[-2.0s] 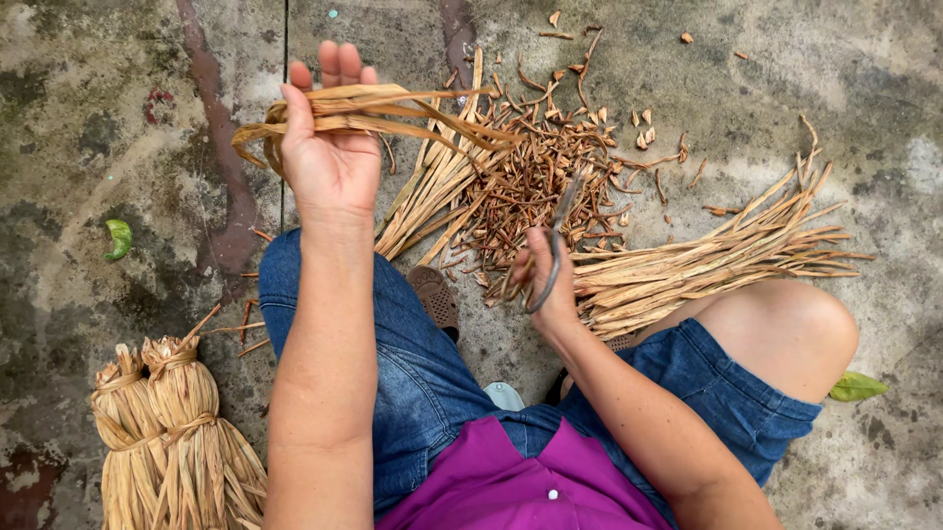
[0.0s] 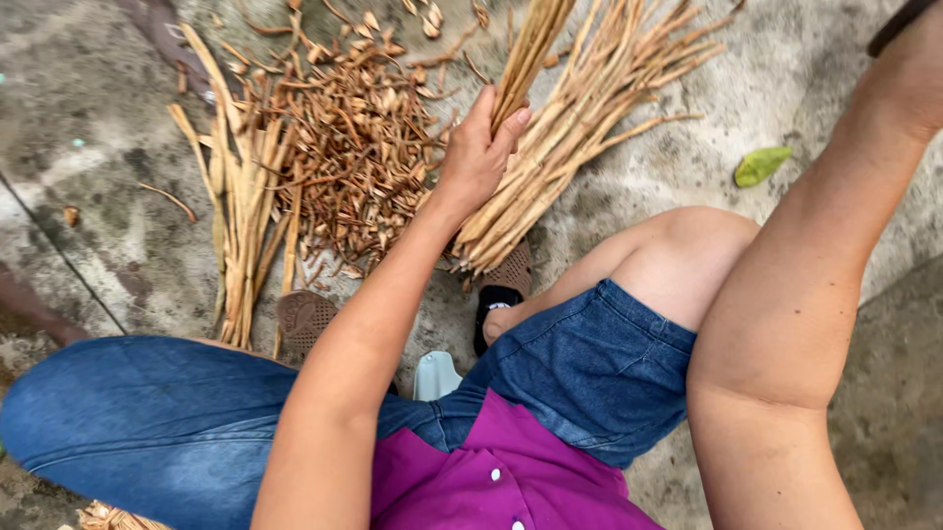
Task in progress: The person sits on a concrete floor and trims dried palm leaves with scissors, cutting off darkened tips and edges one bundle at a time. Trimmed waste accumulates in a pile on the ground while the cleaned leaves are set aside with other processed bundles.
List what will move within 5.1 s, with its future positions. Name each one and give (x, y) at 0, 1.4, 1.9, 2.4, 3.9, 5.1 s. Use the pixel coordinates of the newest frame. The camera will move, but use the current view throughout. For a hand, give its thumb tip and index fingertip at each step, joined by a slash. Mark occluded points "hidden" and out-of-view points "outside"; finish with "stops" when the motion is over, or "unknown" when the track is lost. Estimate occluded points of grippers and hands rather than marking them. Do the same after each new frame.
large metal scissors: (902, 24) hidden hidden hidden (307, 41) (283, 156)
bunch of long dried palm leaves: hidden hidden (254, 208) (236, 194) (285, 190) (270, 200)
left hand: (522, 118)/(511, 113) (486, 258)/(485, 252) (278, 236)/(253, 232) (252, 213)/(246, 203) (285, 179)/(286, 141) (214, 164)/(234, 142)

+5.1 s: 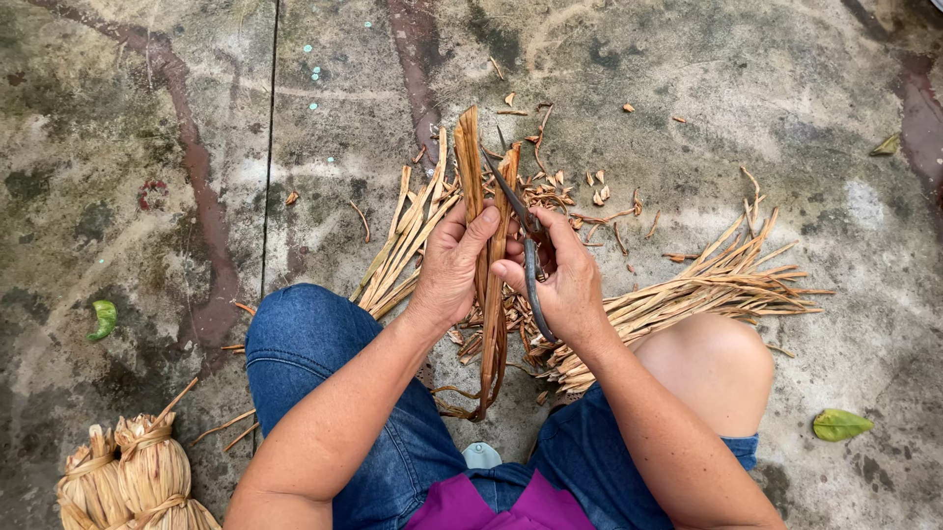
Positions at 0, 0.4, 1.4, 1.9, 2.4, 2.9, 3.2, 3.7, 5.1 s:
large metal scissors: (529, 228) (547, 230) (579, 211) (531, 237) (577, 211) (594, 202) (599, 200) (534, 243) (630, 215)
bunch of long dried palm leaves: (488, 250) (487, 252) (497, 266) (482, 262) (486, 262) (507, 276) (499, 278) (476, 261) (198, 252)
left hand: (487, 213)/(500, 207) (486, 213)/(497, 208) (523, 241)/(521, 229) (502, 226)/(500, 213) (501, 223)/(502, 210) (540, 264)/(531, 210) (519, 247)/(533, 233) (492, 224)/(494, 209) (346, 178)/(320, 188)
right hand: (495, 268)/(527, 214) (513, 245)/(525, 220) (532, 238)/(557, 195) (499, 263)/(519, 220) (527, 237)/(546, 211) (537, 231)/(564, 200) (546, 231)/(566, 196) (500, 259)/(520, 217) (602, 212)/(596, 210)

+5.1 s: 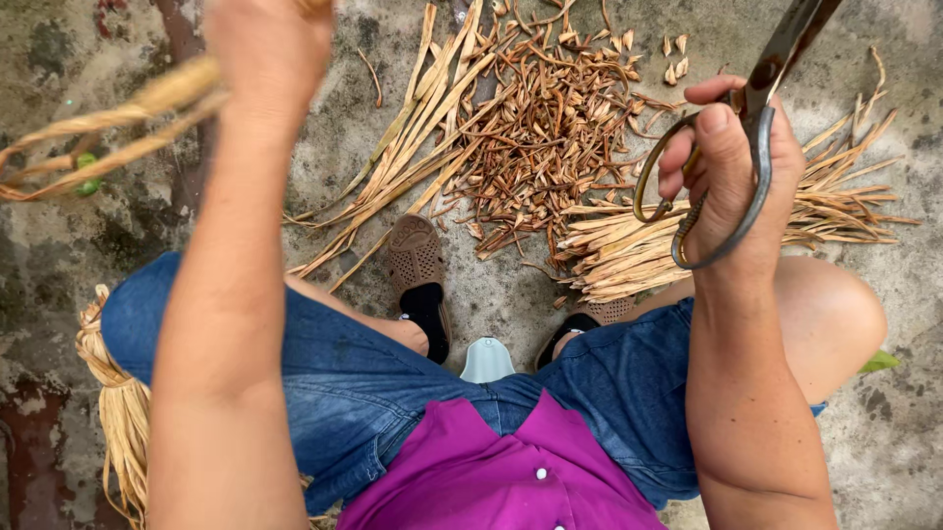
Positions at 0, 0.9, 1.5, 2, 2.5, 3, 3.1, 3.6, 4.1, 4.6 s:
large metal scissors: (751, 110) (713, 118) (698, 107) (634, 75) (777, 43) (816, 40) (820, 33) (687, 73) (714, 72) (664, 91)
bunch of long dried palm leaves: (169, 103) (412, 166) (428, 138) (489, 133) (553, 146) (591, 168) (590, 169) (552, 159) (542, 165) (524, 150)
left hand: (350, 13)/(317, 26) (450, 156)/(442, 148) (457, 156)/(449, 147) (508, 173)/(506, 144) (543, 177)/(548, 154) (544, 218)/(545, 197) (543, 225)/(543, 203) (573, 162)/(567, 111) (583, 180)/(581, 125) (554, 131)/(558, 98)
right hand: (713, 103)/(699, 96) (657, 144)/(664, 127) (634, 138)/(653, 108) (539, 136)/(593, 52) (676, 83)/(719, 25) (718, 68)/(759, 24) (717, 77)/(764, 16) (597, 143)/(640, 61) (603, 146)/(658, 61) (588, 151)/(631, 69)

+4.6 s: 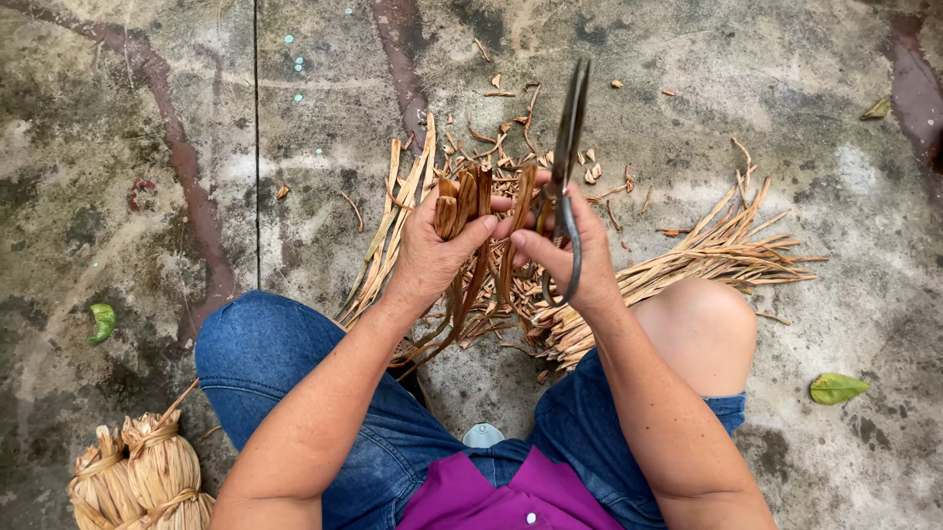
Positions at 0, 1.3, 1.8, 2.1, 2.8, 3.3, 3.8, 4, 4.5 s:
large metal scissors: (561, 184) (507, 234) (549, 212) (531, 224) (549, 219) (528, 225) (505, 231) (505, 238) (543, 216)
bunch of long dried palm leaves: (471, 238) (450, 230) (462, 239) (468, 242) (467, 240) (470, 242) (455, 238) (454, 237) (462, 242)
left hand: (490, 221)/(489, 199) (467, 205)/(465, 190) (483, 219)/(490, 209) (499, 232)/(495, 200) (489, 224)/(491, 209) (495, 226)/(485, 208) (482, 218)/(479, 202) (481, 215)/(479, 202) (484, 221)/(488, 209)
right hand: (520, 232)/(536, 174) (479, 265)/(490, 228) (495, 248)/(516, 208) (487, 253)/(505, 218) (498, 243)/(525, 207) (488, 249)/(512, 210) (472, 267)/(501, 212) (472, 262)/(494, 224) (494, 245)/(517, 208)

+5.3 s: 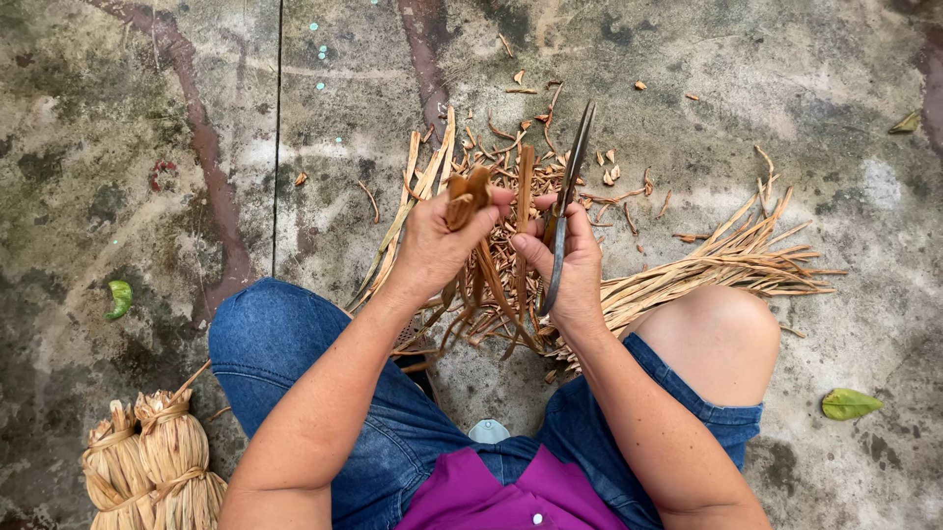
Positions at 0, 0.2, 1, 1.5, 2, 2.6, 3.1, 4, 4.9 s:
large metal scissors: (563, 209) (548, 221) (523, 233) (525, 240) (581, 221) (569, 236) (592, 226) (661, 182) (447, 341)
bunch of long dried palm leaves: (474, 228) (467, 229) (469, 233) (469, 234) (467, 244) (476, 252) (473, 247) (628, 212) (417, 193)
left hand: (494, 210)/(500, 190) (487, 198)/(491, 194) (491, 209)/(493, 199) (495, 212)/(494, 207) (505, 231)/(495, 208) (515, 248)/(505, 213) (510, 232)/(498, 214) (495, 208)/(549, 244) (407, 79)/(428, 61)
right hand: (516, 238)/(538, 206) (506, 248)/(529, 210) (492, 267)/(522, 212) (496, 261)/(511, 229) (541, 251)/(564, 191) (543, 264)/(564, 208) (548, 256)/(573, 195) (563, 227)/(603, 188) (481, 356)/(448, 324)

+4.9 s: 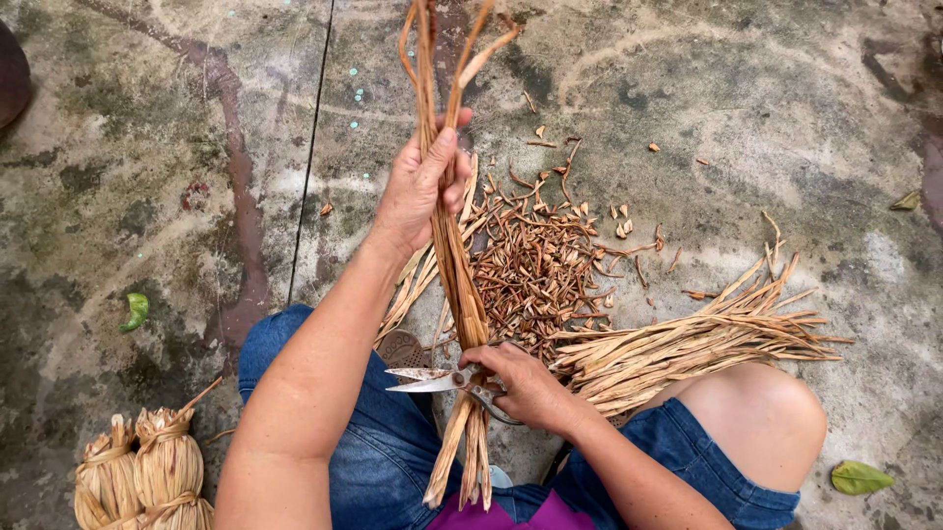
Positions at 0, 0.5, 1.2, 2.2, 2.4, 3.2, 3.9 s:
large metal scissors: (460, 380) (603, 278) (599, 266) (653, 269) (659, 267) (553, 286) (613, 265)
bunch of long dried palm leaves: (446, 236) (459, 240) (485, 268) (459, 273) (439, 254) (423, 248) (417, 249)
left hand: (450, 133)/(469, 118) (495, 220)/(509, 213) (520, 271)/(530, 255) (498, 274)/(514, 268) (473, 232)/(489, 224) (448, 209)/(469, 201) (448, 210)/(467, 213)
right hand: (492, 398)/(463, 363) (572, 313)/(588, 255) (576, 309)/(589, 274) (628, 285)/(623, 265) (642, 275)/(621, 260) (558, 307)/(526, 290) (585, 272)/(585, 260)

